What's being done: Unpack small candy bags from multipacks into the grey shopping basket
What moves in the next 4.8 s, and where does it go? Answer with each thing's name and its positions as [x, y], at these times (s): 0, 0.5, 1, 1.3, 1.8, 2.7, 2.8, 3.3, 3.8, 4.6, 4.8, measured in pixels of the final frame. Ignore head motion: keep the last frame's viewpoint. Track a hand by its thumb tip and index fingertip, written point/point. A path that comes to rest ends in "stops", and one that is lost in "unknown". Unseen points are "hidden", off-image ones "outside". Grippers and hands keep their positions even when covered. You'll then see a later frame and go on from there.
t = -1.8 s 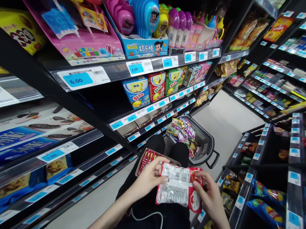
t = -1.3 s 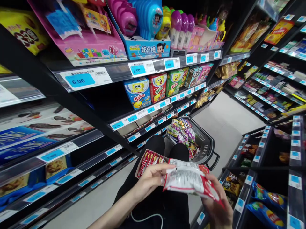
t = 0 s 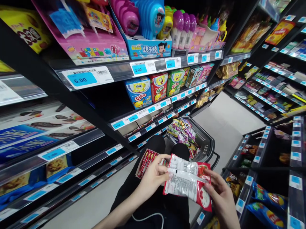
red and white strawberry candy bag: [188, 181] [196, 191] [190, 180] [190, 187] [189, 186] hidden hidden hidden hidden hidden hidden
red and white strawberry candy bag: hidden hidden hidden hidden hidden [167, 169] [170, 170] [199, 182] [199, 187] [197, 185] [196, 184]
left hand: [175, 175]/[174, 162] [174, 178]/[179, 182] [177, 174]/[175, 162] [178, 173]/[175, 178] [171, 163]/[169, 168] [167, 182]/[170, 179] [173, 187]/[177, 183] [182, 188]/[184, 163] [181, 182]/[187, 175] [181, 187]/[183, 170] [178, 179]/[182, 175]
right hand: [207, 183]/[205, 170] [218, 201]/[213, 196] [206, 189]/[214, 176] [203, 194]/[203, 188] [203, 188]/[199, 190] [171, 167]/[172, 164] [176, 169]/[175, 163] [212, 179]/[219, 164] [208, 196]/[209, 183] [207, 193]/[209, 176] [207, 193]/[209, 178]

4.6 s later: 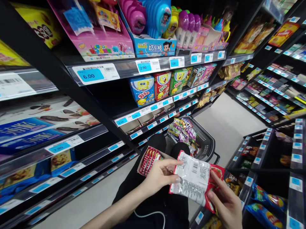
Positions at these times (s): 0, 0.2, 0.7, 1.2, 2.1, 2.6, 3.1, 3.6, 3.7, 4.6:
red and white strawberry candy bag: [197, 181] [197, 179] [193, 180] [191, 178] [192, 179] [197, 181] [194, 190] [187, 194] [194, 190] [194, 178]
left hand: [182, 181]/[184, 166] [179, 174]/[183, 170] [176, 170]/[177, 176] [175, 163]/[174, 169] [178, 167]/[178, 173] [180, 163]/[176, 167] [180, 169]/[182, 167] [175, 181]/[181, 188] [178, 179]/[183, 175] [176, 168]/[173, 177]
right hand: [207, 189]/[209, 173] [207, 189]/[209, 175] [204, 191]/[206, 178] [208, 193]/[212, 174] [211, 182]/[210, 187] [214, 182]/[214, 188] [210, 198]/[213, 206] [211, 190]/[213, 194] [216, 190]/[216, 195] [208, 190]/[206, 189]

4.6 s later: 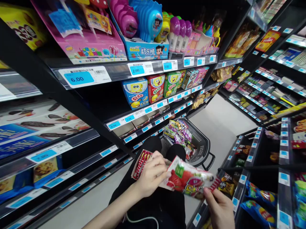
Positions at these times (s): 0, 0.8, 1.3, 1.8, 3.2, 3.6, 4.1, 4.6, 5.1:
red and white strawberry candy bag: [189, 180] [187, 181] [187, 178] [189, 184] [188, 152] [188, 152] hidden hidden hidden
red and white strawberry candy bag: hidden hidden hidden hidden [153, 165] [175, 171] [181, 179] [182, 174] [180, 175]
left hand: [171, 171]/[169, 180] [173, 169]/[172, 157] [173, 168]/[171, 170] [167, 170]/[168, 172] [147, 168]/[149, 166] [177, 189]/[181, 185] [172, 183]/[175, 162] [172, 178]/[174, 169] [171, 171]/[174, 174]
right hand: [203, 191]/[201, 190] [208, 188]/[206, 175] [200, 187]/[199, 187] [214, 198]/[207, 193] [190, 162]/[190, 163] [179, 176]/[178, 171] [192, 178]/[197, 160] [191, 181]/[192, 173] [193, 175]/[191, 179]

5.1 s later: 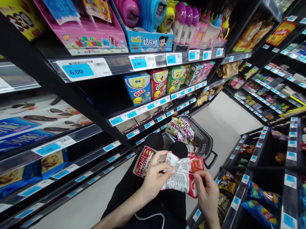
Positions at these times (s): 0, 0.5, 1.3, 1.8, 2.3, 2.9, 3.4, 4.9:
red and white strawberry candy bag: [182, 174] [181, 177] [183, 177] [189, 178] [188, 180] [189, 190] [183, 176] [191, 185]
left hand: [173, 169]/[175, 172] [173, 173]/[172, 177] [172, 178]/[175, 168] [175, 178]/[178, 171] [175, 169]/[174, 176] [169, 171]/[171, 171] [168, 166]/[155, 176] [176, 172]/[174, 154]
right hand: [195, 174]/[193, 178] [196, 177]/[195, 182] [199, 177]/[198, 179] [203, 186]/[205, 181] [207, 181]/[206, 187] [215, 191]/[209, 188] [198, 182]/[197, 196] [217, 206]/[210, 197]

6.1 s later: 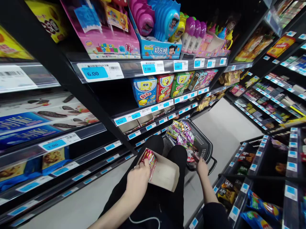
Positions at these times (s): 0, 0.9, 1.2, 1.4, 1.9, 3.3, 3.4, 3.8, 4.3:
red and white strawberry candy bag: [151, 165] [189, 182] [187, 180] [186, 179] [188, 182] [191, 196] [192, 195] [187, 180] [187, 180]
left hand: [140, 169]/[145, 166] [177, 183]/[177, 160] [176, 182]/[172, 153] [175, 181]/[176, 169] [175, 173]/[176, 179] [170, 188]/[178, 180] [170, 188]/[178, 179] [168, 168]/[165, 178] [176, 175]/[174, 181]

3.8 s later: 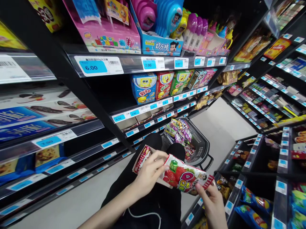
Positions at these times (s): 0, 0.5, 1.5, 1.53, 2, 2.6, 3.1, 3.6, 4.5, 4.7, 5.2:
red and white strawberry candy bag: [185, 176] [185, 177] [184, 182] [184, 182] [195, 175] [190, 153] hidden hidden hidden hidden hidden
red and white strawberry candy bag: hidden hidden hidden hidden [147, 151] [146, 154] [176, 164] [180, 181] [184, 173] [185, 174] [186, 175]
left hand: [167, 164]/[164, 175] [175, 171]/[173, 177] [173, 171]/[171, 165] [174, 172]/[170, 164] [153, 161]/[155, 158] [146, 159]/[147, 160] [179, 183]/[186, 181] [170, 184]/[174, 156] [174, 172]/[176, 171] [174, 167]/[175, 173] [172, 172]/[171, 160]
right hand: [198, 182]/[193, 180] [194, 179]/[192, 178] [207, 191]/[208, 180] [207, 191]/[208, 180] [199, 178]/[196, 185] [195, 154]/[195, 155] [183, 172]/[176, 166] [192, 173]/[188, 165] [196, 178]/[192, 177] [196, 176]/[193, 179] [200, 174]/[197, 177]

